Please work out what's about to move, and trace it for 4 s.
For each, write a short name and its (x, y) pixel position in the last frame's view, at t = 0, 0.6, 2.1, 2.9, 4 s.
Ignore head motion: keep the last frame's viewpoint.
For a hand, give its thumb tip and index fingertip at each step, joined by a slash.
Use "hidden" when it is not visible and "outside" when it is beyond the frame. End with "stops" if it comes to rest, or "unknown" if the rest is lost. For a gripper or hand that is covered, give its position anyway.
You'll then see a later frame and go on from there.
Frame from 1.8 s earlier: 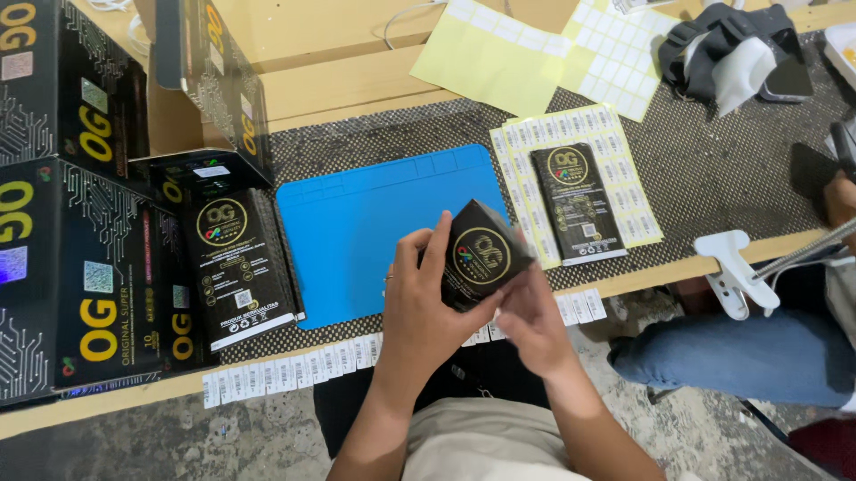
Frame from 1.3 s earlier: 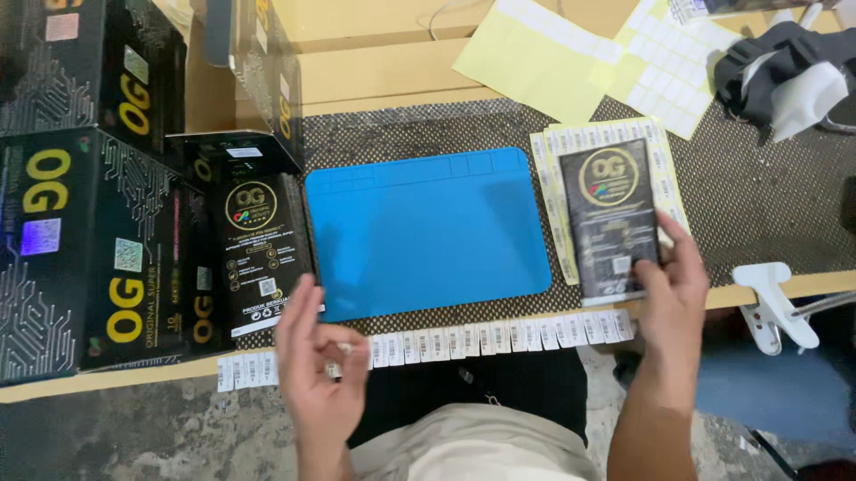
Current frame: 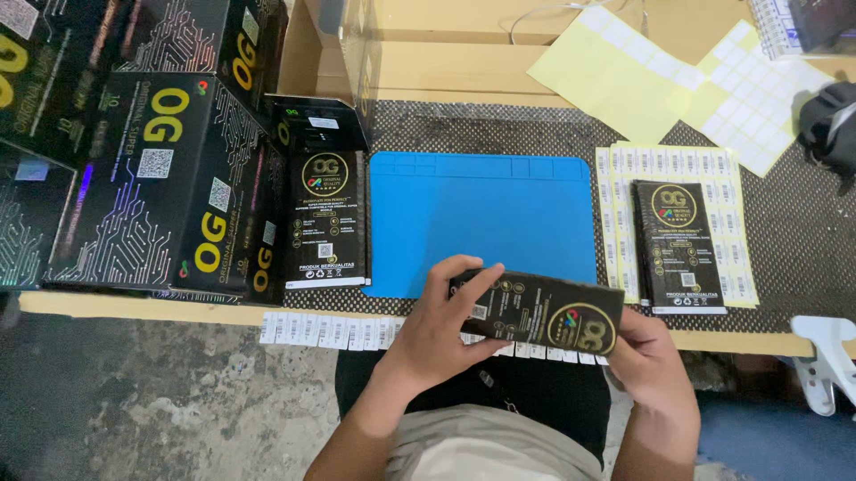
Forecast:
black OG sleeve: (535, 313) (450, 218) stops
phone screen panel with orange flex cable: hidden (600, 328) (503, 191) (469, 180) (524, 215)
left hand: (509, 347)/(501, 279) (509, 336)/(555, 300) (507, 298)/(502, 196) (473, 269)/(468, 179) (544, 338)/(512, 224)
right hand: (599, 334)/(579, 319) (640, 280)/(629, 276) (501, 317)/(508, 327) (535, 401)/(528, 385) (547, 358)/(551, 333)

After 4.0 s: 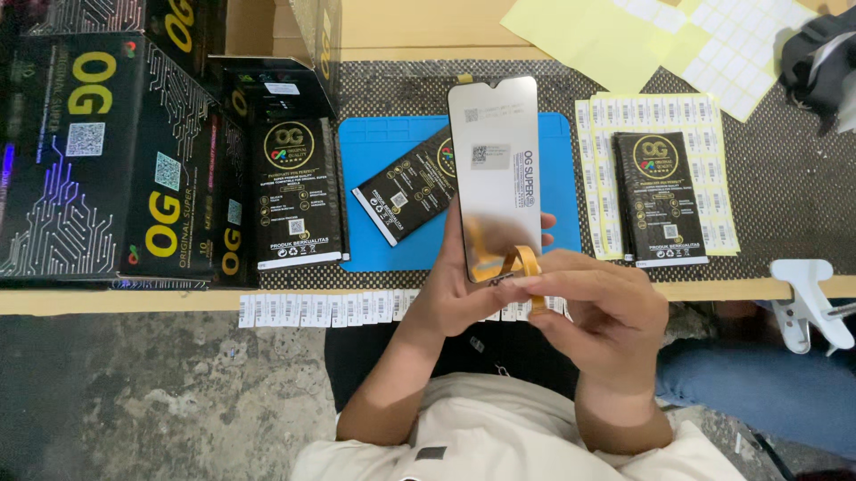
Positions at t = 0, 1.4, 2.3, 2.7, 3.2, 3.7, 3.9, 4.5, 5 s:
phone screen panel with orange flex cable: (496, 176) (552, 181) (539, 216) (527, 241) (519, 237) (512, 238) (514, 243) (529, 274) (524, 280)
clear printed protective film: hidden (552, 181) (532, 299) (534, 336) (508, 332) (502, 328) (520, 273) (529, 274) (524, 280)
left hand: (524, 303)/(487, 188) (510, 258)/(514, 251) (469, 274)/(462, 269) (452, 311)/(450, 282) (441, 292)/(435, 264) (425, 284)/(422, 261) (431, 281)/(435, 256) (452, 294)/(465, 238) (439, 265)/(459, 255)
right hand: (526, 323)/(530, 297) (570, 193)/(562, 218) (635, 309)/(627, 304) (619, 329)/(610, 326) (599, 345)/(605, 343) (600, 342)/(604, 340) (636, 291)/(636, 291) (622, 296)/(629, 293) (616, 314)/(619, 313)

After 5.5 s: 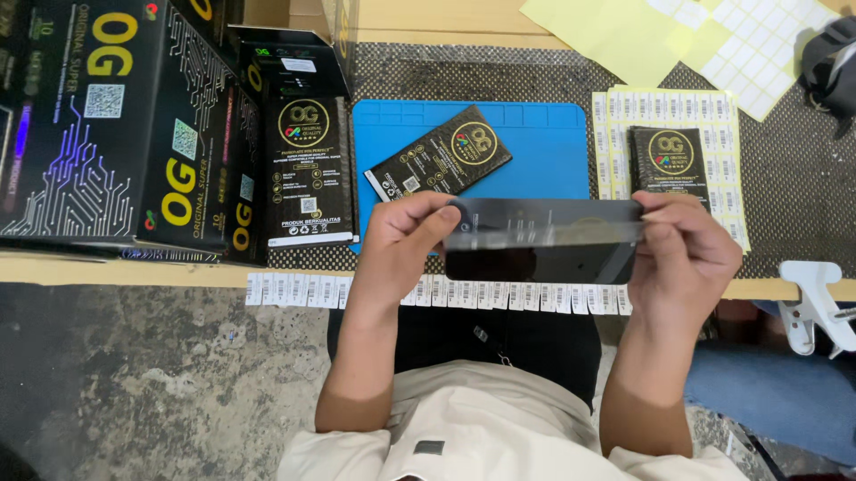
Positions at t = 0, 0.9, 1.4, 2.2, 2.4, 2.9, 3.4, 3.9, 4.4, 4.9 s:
phone screen panel with orange flex cable: (540, 242) (575, 259) (578, 271) (555, 230) (516, 173) (563, 133) (528, 134) (552, 166) (567, 176) (570, 182)
clear printed protective film: (540, 226) (575, 249) (578, 263) (556, 233) (516, 173) (563, 133) (528, 134) (552, 166) (567, 176) (570, 182)
left hand: (454, 216)/(471, 221) (428, 222)/(458, 206) (420, 242)/(452, 219) (453, 200)/(469, 186) (422, 183)/(442, 161) (493, 219)/(481, 195) (502, 229)/(479, 199) (526, 248)/(512, 209) (533, 250)/(522, 217) (532, 254)/(528, 226)
right hand: (655, 228)/(655, 222) (759, 291)/(765, 281) (772, 306)/(776, 291) (701, 270)/(691, 279) (721, 256)/(726, 258) (510, 267)/(502, 196) (586, 204)/(568, 196) (524, 237)/(526, 231) (557, 228)/(544, 213) (579, 223)/(550, 231)

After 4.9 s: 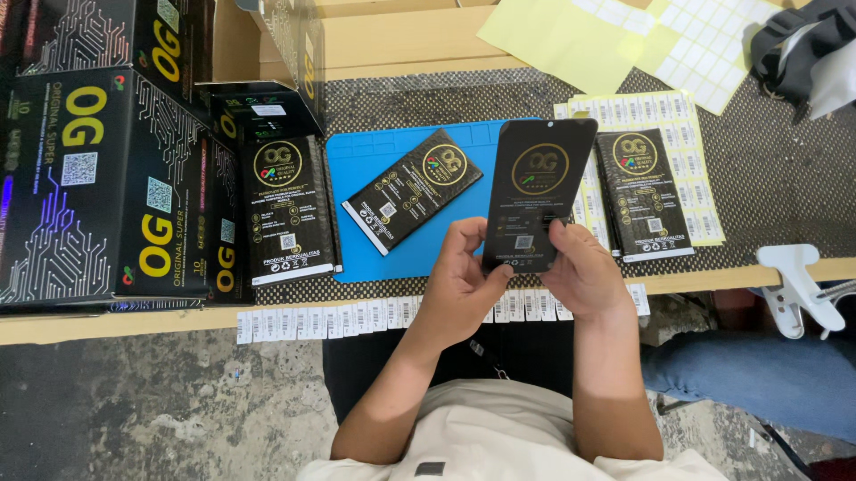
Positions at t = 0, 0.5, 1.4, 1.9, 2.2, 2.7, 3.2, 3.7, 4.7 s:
phone screen panel with orange flex cable: (538, 195) (512, 181) (503, 180) (433, 202) (447, 210) (506, 225) (507, 228) (512, 235) (597, 231)
clear printed protective film: (538, 195) (512, 181) hidden hidden hidden hidden hidden hidden hidden
small white barcode sticker: hidden hidden hidden hidden hidden (518, 281) (497, 257) (512, 250) hidden
left hand: (508, 269)/(500, 243) (498, 263)/(478, 222) (514, 271)/(462, 198) (453, 284)/(459, 216) (464, 288)/(485, 229) (502, 320)/(523, 246) (497, 329)/(529, 257) (513, 323)/(532, 252) (445, 228)/(401, 170)
right hand: (554, 233)/(527, 243) (556, 234)/(517, 243) (515, 265)/(513, 234) (642, 317)/(619, 298) (694, 324)/(643, 319) (504, 310)/(523, 264) (487, 259)/(497, 229) (512, 253)/(625, 170) (584, 272)/(589, 245)

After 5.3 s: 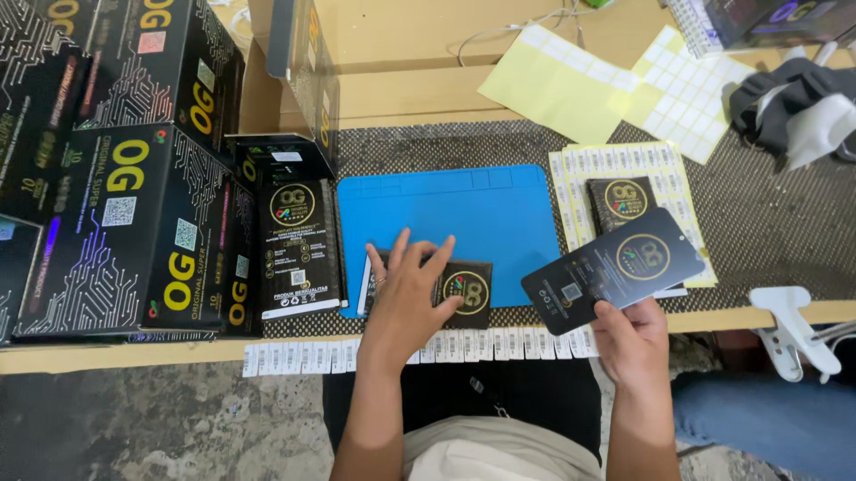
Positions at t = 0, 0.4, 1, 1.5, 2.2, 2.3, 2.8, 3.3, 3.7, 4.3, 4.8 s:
black OG sleeve: (435, 289) (432, 283) (458, 294) (506, 285) (653, 233) (649, 237) stops
black OG sleeve: (297, 246) (297, 246) (297, 246) (297, 246) (297, 246) (297, 246) (332, 290) (488, 315) (496, 314) (448, 257) (427, 256)
phone screen panel with orange flex cable: (613, 270) (612, 271) (610, 266) (555, 255) hidden hidden hidden hidden hidden hidden hidden
phone screen panel with orange flex cable: hidden hidden hidden hidden hidden hidden hidden hidden hidden (650, 265) (632, 276)
left hand: (462, 309)/(454, 250) (473, 313)/(451, 250) (495, 337)/(491, 267) (528, 339)/(487, 248) (361, 343)/(337, 295) (343, 337)/(318, 296) (305, 347)/(299, 353) (469, 360)/(438, 287) (465, 347)/(455, 290) (459, 309)/(403, 260) (442, 300)/(410, 285)
right hand: (597, 309)/(608, 295) (599, 313)/(608, 299) (597, 312)/(599, 300) (538, 327)/(549, 259) (680, 255)/(693, 234) (670, 256)/(686, 238) (641, 291)/(640, 284) (556, 332)/(577, 330) (564, 327)/(565, 339) (688, 295)/(683, 278) (671, 300)/(673, 296)

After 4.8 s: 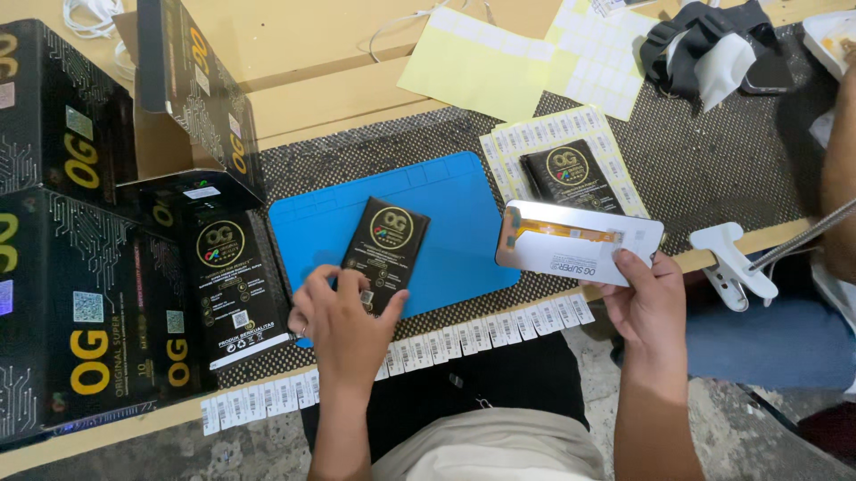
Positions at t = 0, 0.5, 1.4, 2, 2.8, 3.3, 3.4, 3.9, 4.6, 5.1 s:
black OG sleeve: (379, 263) (352, 261) (338, 278) stops
phone screen panel with orange flex cable: (579, 243) (551, 256) (385, 172) (394, 207) (422, 206) (419, 209) (417, 210) (419, 208) (396, 210) (354, 209)
left hand: (402, 306)/(365, 297) (397, 295)/(395, 279) (412, 318)/(368, 180) (436, 323)/(376, 211) (437, 318)/(403, 211) (433, 322)/(398, 216) (434, 325)/(394, 218) (444, 315)/(404, 215) (420, 318)/(370, 214) (373, 300)/(337, 210)
right hand: (618, 259)/(620, 254) (595, 251)/(595, 258) (504, 283)/(454, 314) (441, 323)/(434, 318) (483, 312)/(492, 337) (494, 312)/(493, 346) (472, 322)/(482, 341) (448, 329)/(460, 341) (441, 329)/(434, 322) (452, 396)/(441, 384)

